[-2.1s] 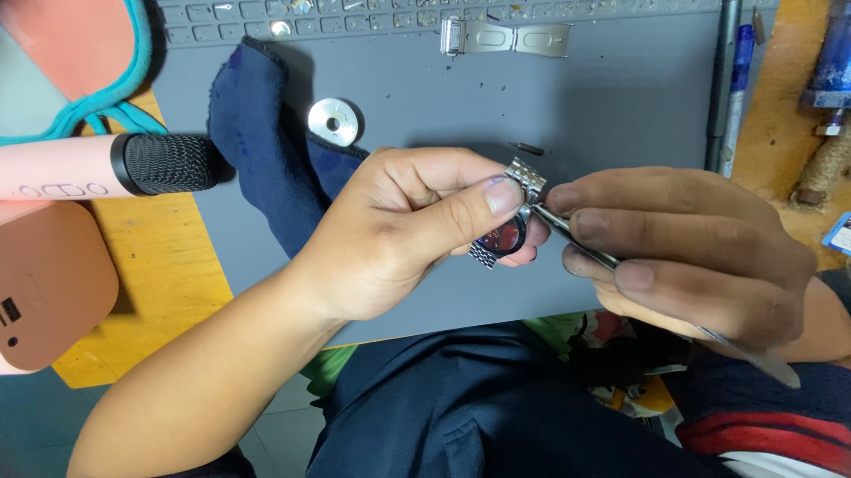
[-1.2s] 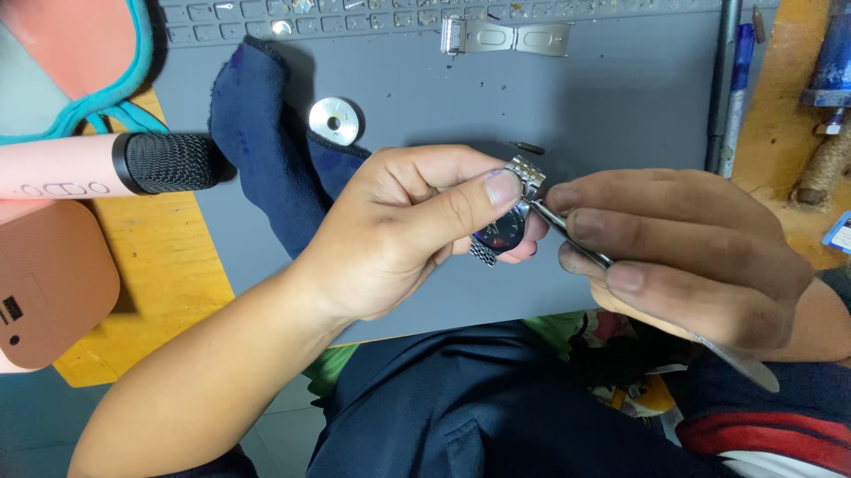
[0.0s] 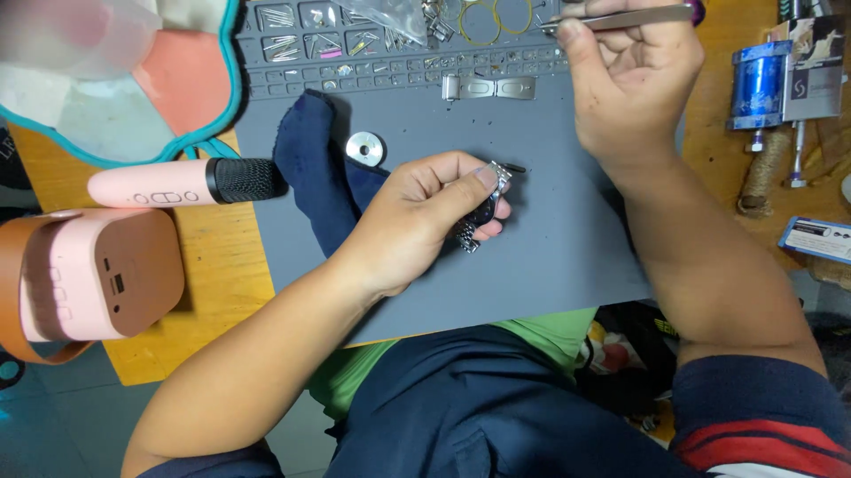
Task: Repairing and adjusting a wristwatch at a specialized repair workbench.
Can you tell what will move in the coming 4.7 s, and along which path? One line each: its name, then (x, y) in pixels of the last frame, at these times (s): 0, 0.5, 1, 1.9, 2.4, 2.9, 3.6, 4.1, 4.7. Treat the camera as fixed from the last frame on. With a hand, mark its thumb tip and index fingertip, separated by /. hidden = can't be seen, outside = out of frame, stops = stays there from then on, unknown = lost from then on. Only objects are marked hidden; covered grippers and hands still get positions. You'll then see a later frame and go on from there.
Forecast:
dark-dial wristwatch case: (479, 210) (452, 191) (476, 192) (439, 164) (457, 166) (452, 129) (446, 133) (480, 167) (447, 157)
metal tweezers: (622, 19) (655, 16) (542, 168) (570, 92) (569, 106) (602, 91) (606, 136) (595, 93) (595, 93)
silver link watchband half: (499, 175) (486, 169) (480, 171) (511, 96) (517, 123) (518, 113) stops
silver link watchband half: (468, 239) hidden hidden hidden hidden (455, 169) (473, 160) (515, 162) (458, 90)
black brush with pink bristles: (693, 12) (693, 12) (693, 12) (693, 12) (693, 12) (693, 12) (693, 12) outside (634, 7)
left hand: (483, 180)/(505, 191) (487, 186)/(488, 203) (469, 171)/(482, 199) (456, 191)/(455, 134) (478, 188)/(477, 139) (449, 143)/(471, 90) (444, 135)/(443, 91) (480, 180)/(494, 135) (466, 181)/(458, 149)
right hand: (565, 32)/(592, 10) (605, 25)/(619, 3) (495, 204)/(493, 197) (552, 101)/(553, 95) (560, 117)/(569, 135) (567, 96)/(582, 68) (577, 149)/(587, 123) outside (571, 93)/(572, 80)

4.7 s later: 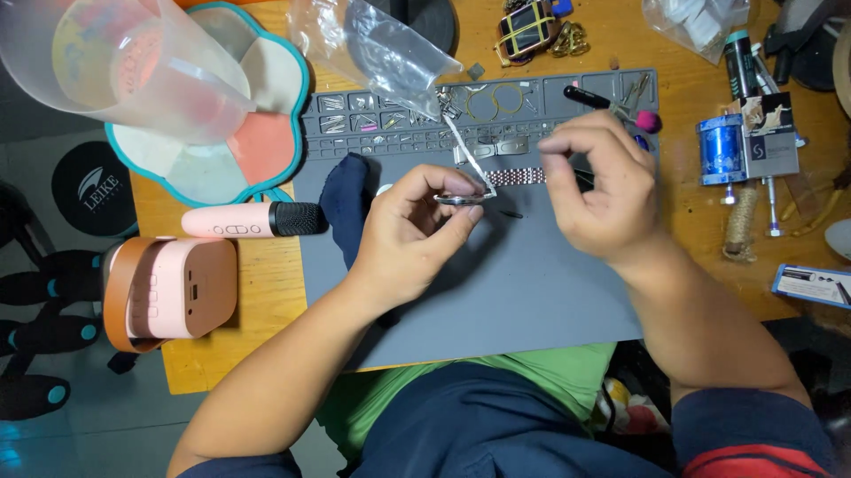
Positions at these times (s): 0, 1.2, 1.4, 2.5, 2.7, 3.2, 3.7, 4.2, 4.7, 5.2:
dark-dial wristwatch case: (459, 200) (469, 204) (454, 189) (454, 217) (454, 216) (476, 231) (459, 213) (484, 207) stops
silver link watchband half: (467, 153) (486, 162) (470, 175) (469, 194) (470, 192) (490, 210) (473, 181) stops
small dark metal tool bit: (511, 214) (511, 214) (511, 214) (511, 214) (511, 214) (511, 214) (498, 201) stops
small gray metal tool bit: hidden (521, 198) (522, 197) (488, 212) (489, 210) (547, 142) (546, 128) stops
left hand: (473, 219)/(467, 195) (482, 216)/(472, 196) (459, 187)/(470, 176) (453, 184)/(469, 215) (455, 182)/(470, 213) (476, 204)/(491, 232) (454, 184)/(474, 198) (464, 197)/(482, 196) stops
right hand: (551, 155)/(550, 146) (520, 212)/(549, 192) (524, 211)/(553, 189) (485, 222)/(510, 216) (487, 222)/(508, 213) (544, 131)/(549, 125) (514, 201)/(518, 193) (512, 213)/(512, 198) (503, 205)/(517, 193) (498, 204)/(513, 192)

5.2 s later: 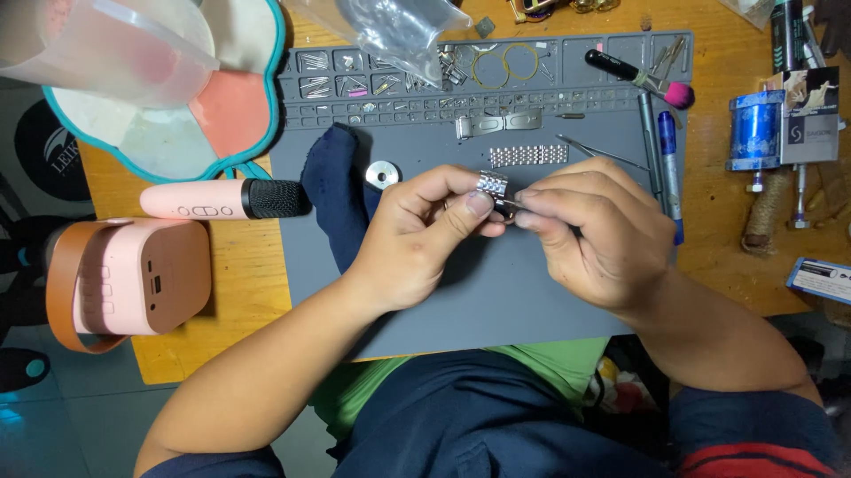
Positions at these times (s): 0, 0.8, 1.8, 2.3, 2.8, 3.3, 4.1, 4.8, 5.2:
dark-dial wristwatch case: (497, 210) (488, 215) (455, 203) (475, 218) (478, 226) (482, 227) (470, 216) (440, 192) (446, 189)
silver link watchband half: (492, 185) (494, 202) (473, 179) (489, 170) (508, 195) (525, 216) (510, 200) (553, 158) (522, 174)
left hand: (480, 205)/(497, 196) (496, 215)/(495, 221) (491, 206)/(490, 198) (493, 219)/(486, 216) (485, 230)/(479, 227) (484, 234)/(477, 231) (502, 232)/(506, 227) (471, 192)/(473, 192) (470, 187)/(480, 180)
right hand: (514, 209)/(534, 200) (525, 202)/(519, 215) (516, 203)/(529, 200) (501, 208)/(497, 189) (502, 215)/(504, 214) (546, 179)/(545, 182) (541, 159)/(530, 109) (572, 164)/(554, 150) (537, 182)/(524, 160)

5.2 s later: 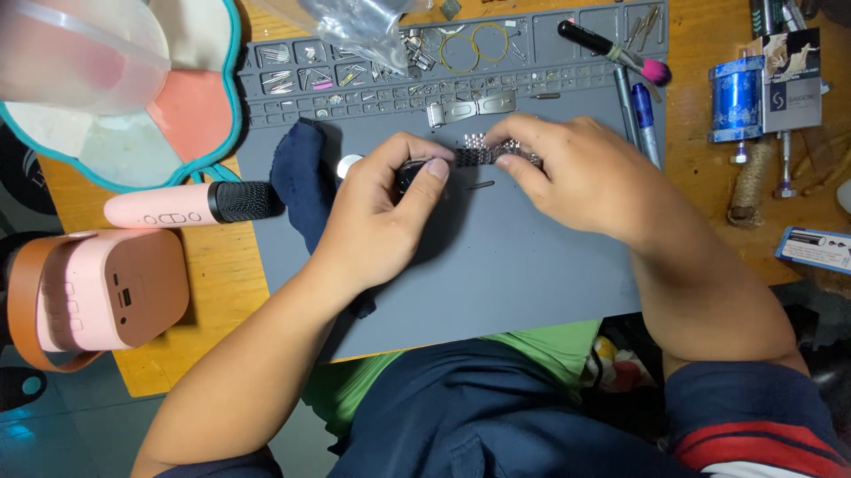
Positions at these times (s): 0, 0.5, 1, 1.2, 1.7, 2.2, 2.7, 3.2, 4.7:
dark-dial wristwatch case: (415, 177) (423, 185) (428, 179) (427, 179) (424, 184) (420, 152) (403, 157) (401, 173) (434, 164)
silver link watchband half: (489, 155) (502, 153) (503, 162) (510, 160) (490, 163) (490, 163) (490, 163) (490, 163) hidden
small dark metal tool bit: (481, 185) (481, 185) (481, 185) (481, 185) (481, 185) (481, 185) (486, 177) (539, 85) hidden
small gray metal tool bit: (545, 96) (545, 96) (545, 96) (545, 96) (545, 96) (545, 96) (545, 96) hidden (483, 173)
left hand: (438, 173)/(450, 164) (451, 185)/(462, 180) (446, 179)/(464, 183) (447, 177)/(463, 185) (451, 185)/(466, 186) (418, 157)/(436, 110) (408, 169)/(434, 128) (381, 159)/(432, 124) (433, 178)/(435, 134)
right hand: (510, 164)/(497, 141) (534, 164)/(526, 129) (543, 162)/(529, 133) (542, 154)/(557, 115) (508, 149)/(498, 131) (499, 138)/(481, 122) (498, 184)/(487, 170) (558, 82)/(550, 70) (484, 176)/(494, 159)

